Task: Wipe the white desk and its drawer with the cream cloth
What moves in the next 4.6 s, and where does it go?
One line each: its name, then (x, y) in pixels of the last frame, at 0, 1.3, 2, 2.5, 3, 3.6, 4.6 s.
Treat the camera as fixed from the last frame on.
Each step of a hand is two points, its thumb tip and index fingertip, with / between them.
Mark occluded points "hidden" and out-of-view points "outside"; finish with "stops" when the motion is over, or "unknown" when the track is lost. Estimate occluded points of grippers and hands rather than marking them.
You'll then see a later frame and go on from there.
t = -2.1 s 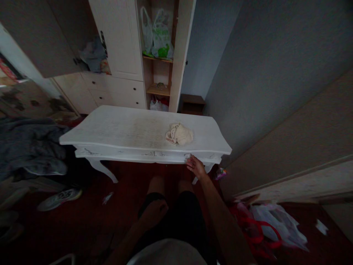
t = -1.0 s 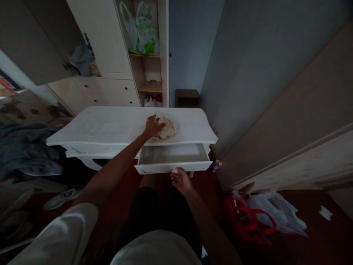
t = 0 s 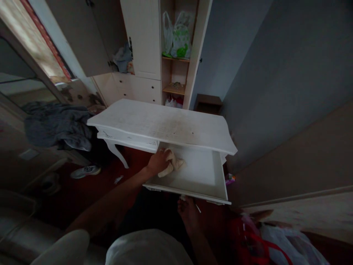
cream cloth: (170, 163) (179, 155) (202, 162) (200, 179) (196, 179) hidden (191, 160)
left hand: (168, 160)/(170, 153) (174, 149)/(172, 143) (213, 161)/(212, 153) (210, 184)/(215, 177) (211, 198)/(211, 201) unknown
right hand: (185, 195)/(184, 198) (184, 201)/(183, 202) (183, 200)/(181, 203) (184, 202)/(181, 203) stops

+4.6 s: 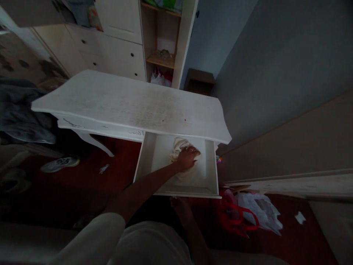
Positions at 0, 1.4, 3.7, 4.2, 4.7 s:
cream cloth: (182, 149) hidden (208, 149) (206, 163) (209, 185)

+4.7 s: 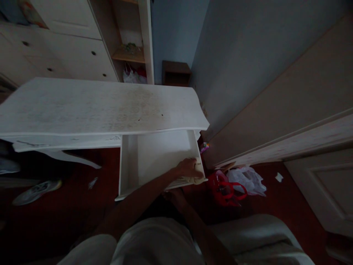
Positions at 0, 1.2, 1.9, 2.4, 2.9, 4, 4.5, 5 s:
cream cloth: (196, 172) (127, 140) (142, 179) (179, 163) (188, 158) (186, 156) (180, 160) (181, 162)
left hand: (202, 175)/(196, 167) (124, 145)/(119, 135) (142, 193)/(140, 181) (196, 182)/(193, 170) (203, 166)/(206, 161) (190, 176)/(196, 172) (184, 161)/(182, 146) (188, 166)/(190, 153)

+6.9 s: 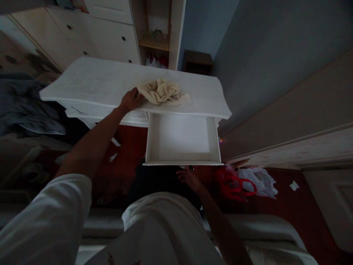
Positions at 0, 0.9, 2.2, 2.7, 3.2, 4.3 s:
cream cloth: hidden (162, 93) (161, 93) (161, 92) (165, 95) (162, 120)
white desk drawer: (183, 141) (184, 137) (181, 123) stops
right hand: (187, 166)/(180, 169) (187, 154)/(183, 157) (185, 118)/(178, 123) (220, 101)/(212, 111) (212, 100)/(213, 105) (214, 101)/(215, 105)

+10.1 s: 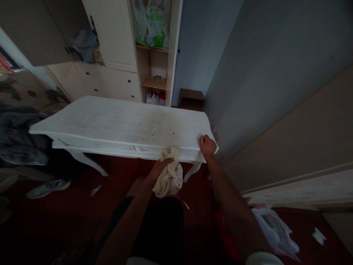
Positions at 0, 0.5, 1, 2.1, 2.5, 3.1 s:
cream cloth: (170, 175) (159, 117) (172, 132) (181, 126) (187, 128) (187, 127)
left hand: (173, 159)/(173, 160) (157, 103)/(156, 101) (177, 131)/(165, 118) (158, 164)/(158, 165) (164, 153)/(167, 157) (168, 152)/(172, 154)
right hand: (202, 137)/(203, 140) (202, 137)/(203, 141) (199, 138)/(201, 138) (179, 130)/(187, 122) (191, 128)/(196, 124) (190, 127)/(196, 125)

